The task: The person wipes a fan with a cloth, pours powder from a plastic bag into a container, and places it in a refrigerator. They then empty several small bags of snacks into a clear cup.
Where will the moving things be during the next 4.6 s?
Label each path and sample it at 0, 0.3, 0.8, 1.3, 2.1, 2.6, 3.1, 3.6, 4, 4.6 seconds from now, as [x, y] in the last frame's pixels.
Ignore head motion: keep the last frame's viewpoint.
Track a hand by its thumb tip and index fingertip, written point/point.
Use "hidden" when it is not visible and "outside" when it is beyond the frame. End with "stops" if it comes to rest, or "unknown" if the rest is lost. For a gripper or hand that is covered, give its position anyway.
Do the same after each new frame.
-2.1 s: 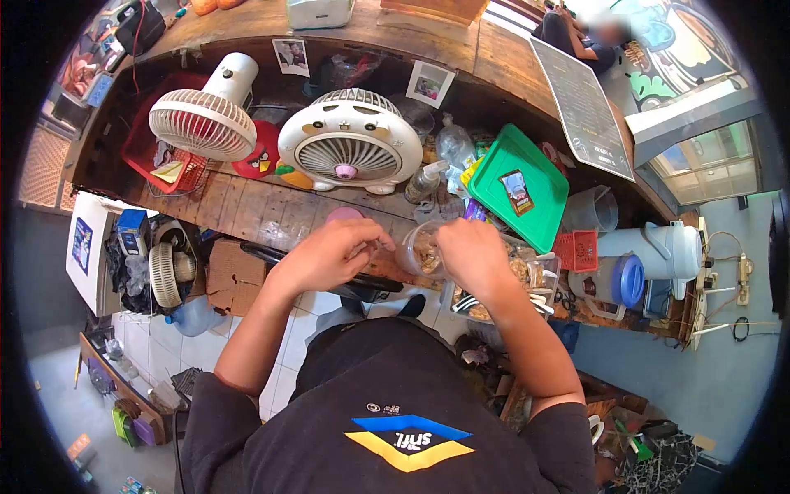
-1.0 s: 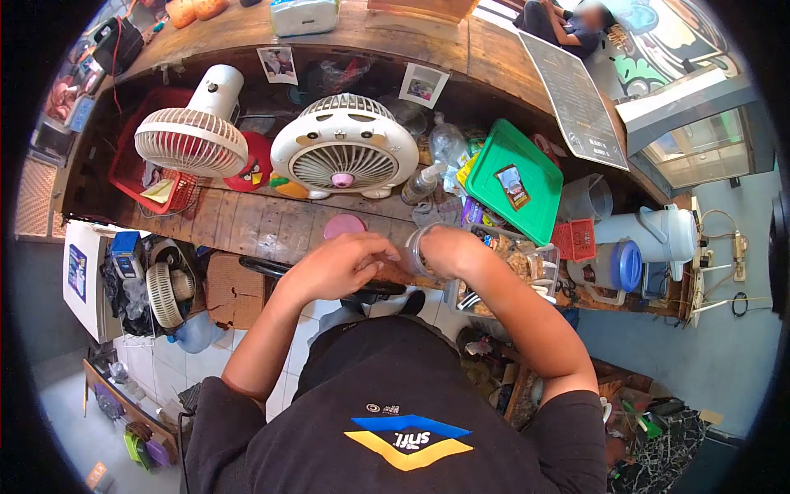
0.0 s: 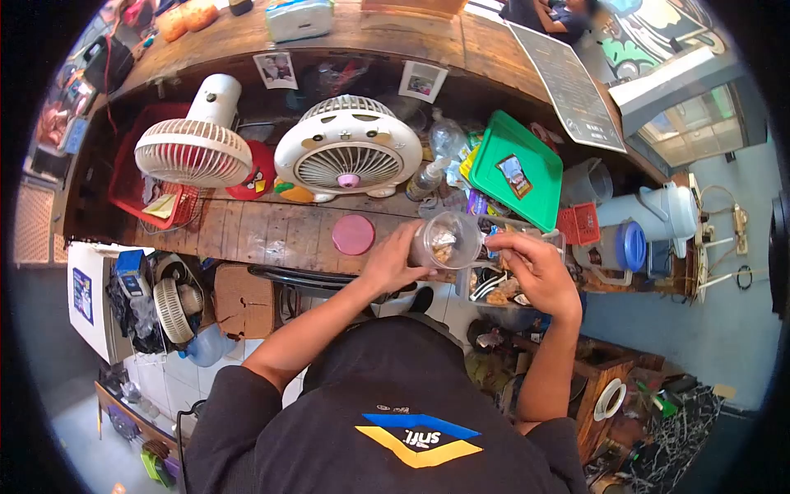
clear plastic cup: [448, 241] [422, 254] [428, 235] stops
small clear snack bag: hidden hidden [528, 259] [519, 257] [545, 270] [466, 249] [444, 242] hidden hidden hidden
small clear snack bag: hidden hidden [548, 264] [537, 257] [550, 265] [526, 245] [509, 236] [531, 230] [519, 228] [428, 235]
left hand: [432, 272]/[422, 221] [405, 271]/[410, 220] [409, 314]/[394, 298] [507, 264]/[493, 244] [524, 268]/[517, 265] [422, 251]/[440, 235] [426, 243]/[433, 238] [429, 259]/[419, 257] [425, 262]/[428, 255] [365, 250]/[387, 234]
right hand: [507, 253]/[492, 243] [514, 267]/[505, 257] [569, 274]/[562, 263] [542, 269]/[552, 248] [562, 265]/[558, 257] [542, 247]/[534, 235] [525, 242]/[519, 227] [545, 235]/[539, 222] [535, 232]/[532, 220] [446, 236]/[437, 231]

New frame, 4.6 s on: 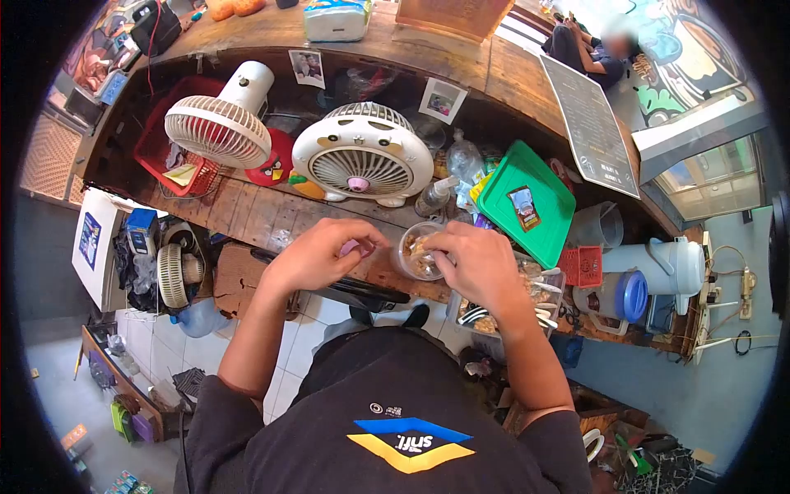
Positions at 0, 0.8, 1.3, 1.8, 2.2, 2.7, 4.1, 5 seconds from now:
small clear snack bag: hidden hidden hidden hidden hidden [518, 284] [519, 296] [463, 307]
small clear snack bag: hidden hidden hidden hidden hidden [536, 300] [543, 306] [516, 292]
left hand: [357, 251]/[381, 240] [357, 266]/[383, 256] [361, 276]/[382, 263] [356, 275]/[373, 265] [428, 362]/[431, 355] [515, 318]/[509, 309] [513, 284]/[512, 284] [459, 315]/[465, 298]
right hand: [438, 253]/[431, 246] [427, 259]/[427, 257] [426, 264]/[419, 257] [435, 268]/[414, 253] [520, 319]/[514, 308] [551, 324]/[553, 313] [549, 311]/[553, 293] [518, 294]/[526, 276]

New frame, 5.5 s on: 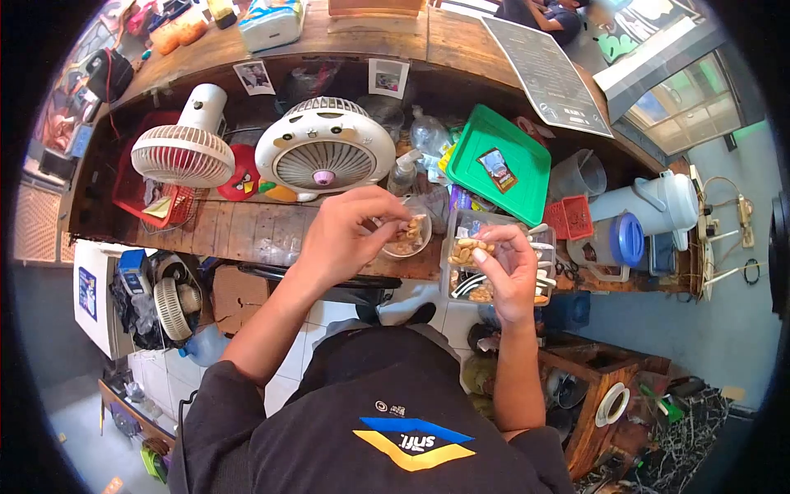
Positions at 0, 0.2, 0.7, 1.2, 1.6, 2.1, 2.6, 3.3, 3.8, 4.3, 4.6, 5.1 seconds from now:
small clear snack bag: [470, 251] [485, 254] [491, 234] [490, 219] [476, 213] [405, 225] [397, 234] hidden hidden hidden hidden hidden
left hand: [401, 225]/[405, 214] [407, 232]/[417, 218] [413, 240]/[417, 236] [404, 260]/[396, 249] [401, 266]/[400, 250] [345, 245]/[362, 215] [342, 260]/[358, 233] [337, 272]/[352, 244] [354, 298]/[370, 277] [459, 336]/[462, 329] [516, 289]/[511, 279] [523, 243]/[524, 223]
right hand: [475, 253]/[485, 239] [490, 258]/[501, 244] [496, 237]/[505, 224] [495, 219]/[502, 207] [482, 216]/[489, 201] [421, 227]/[419, 222] [410, 226]/[401, 219] [396, 235]/[396, 233] [411, 246]/[397, 238] [522, 304]/[519, 294] [560, 298]/[557, 287] [548, 273]/[548, 258]

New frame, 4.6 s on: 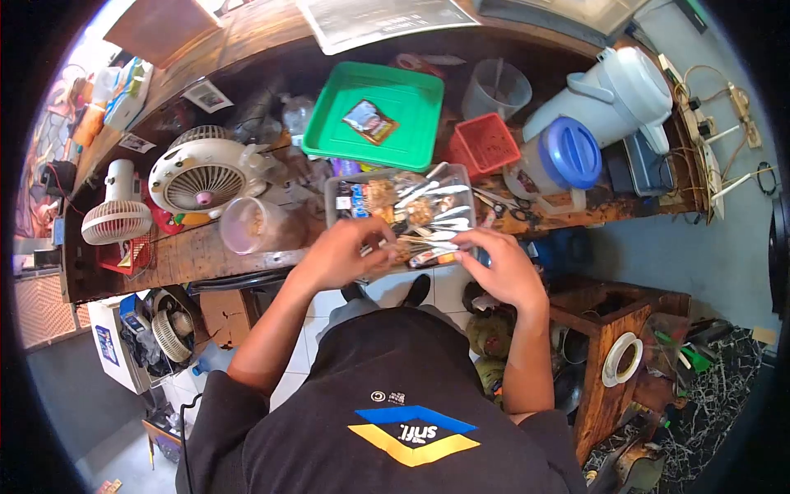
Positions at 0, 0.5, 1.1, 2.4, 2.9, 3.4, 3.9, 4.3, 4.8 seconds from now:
small clear snack bag: hidden hidden hidden [311, 265] [325, 259] [260, 282] [212, 264] [223, 255] [242, 235]
small clear snack bag: hidden hidden hidden [451, 200] [406, 240] [309, 254] [244, 246] [261, 250] [270, 217]
left hand: [392, 255]/[388, 243] [411, 195]/[403, 171] [400, 197]/[398, 193] [295, 275]/[291, 271] [303, 246]/[308, 244] [258, 293]/[252, 259] [197, 261]/[195, 239] [212, 256]/[212, 235] [235, 226]/[231, 215]
right hand: [460, 254]/[457, 240] [459, 222]/[455, 204] [446, 209]/[449, 204] [460, 195]/[467, 190] [426, 230]/[419, 223] [314, 258]/[315, 231] [245, 252]/[245, 227] [260, 257]/[265, 225] [273, 224]/[283, 206]

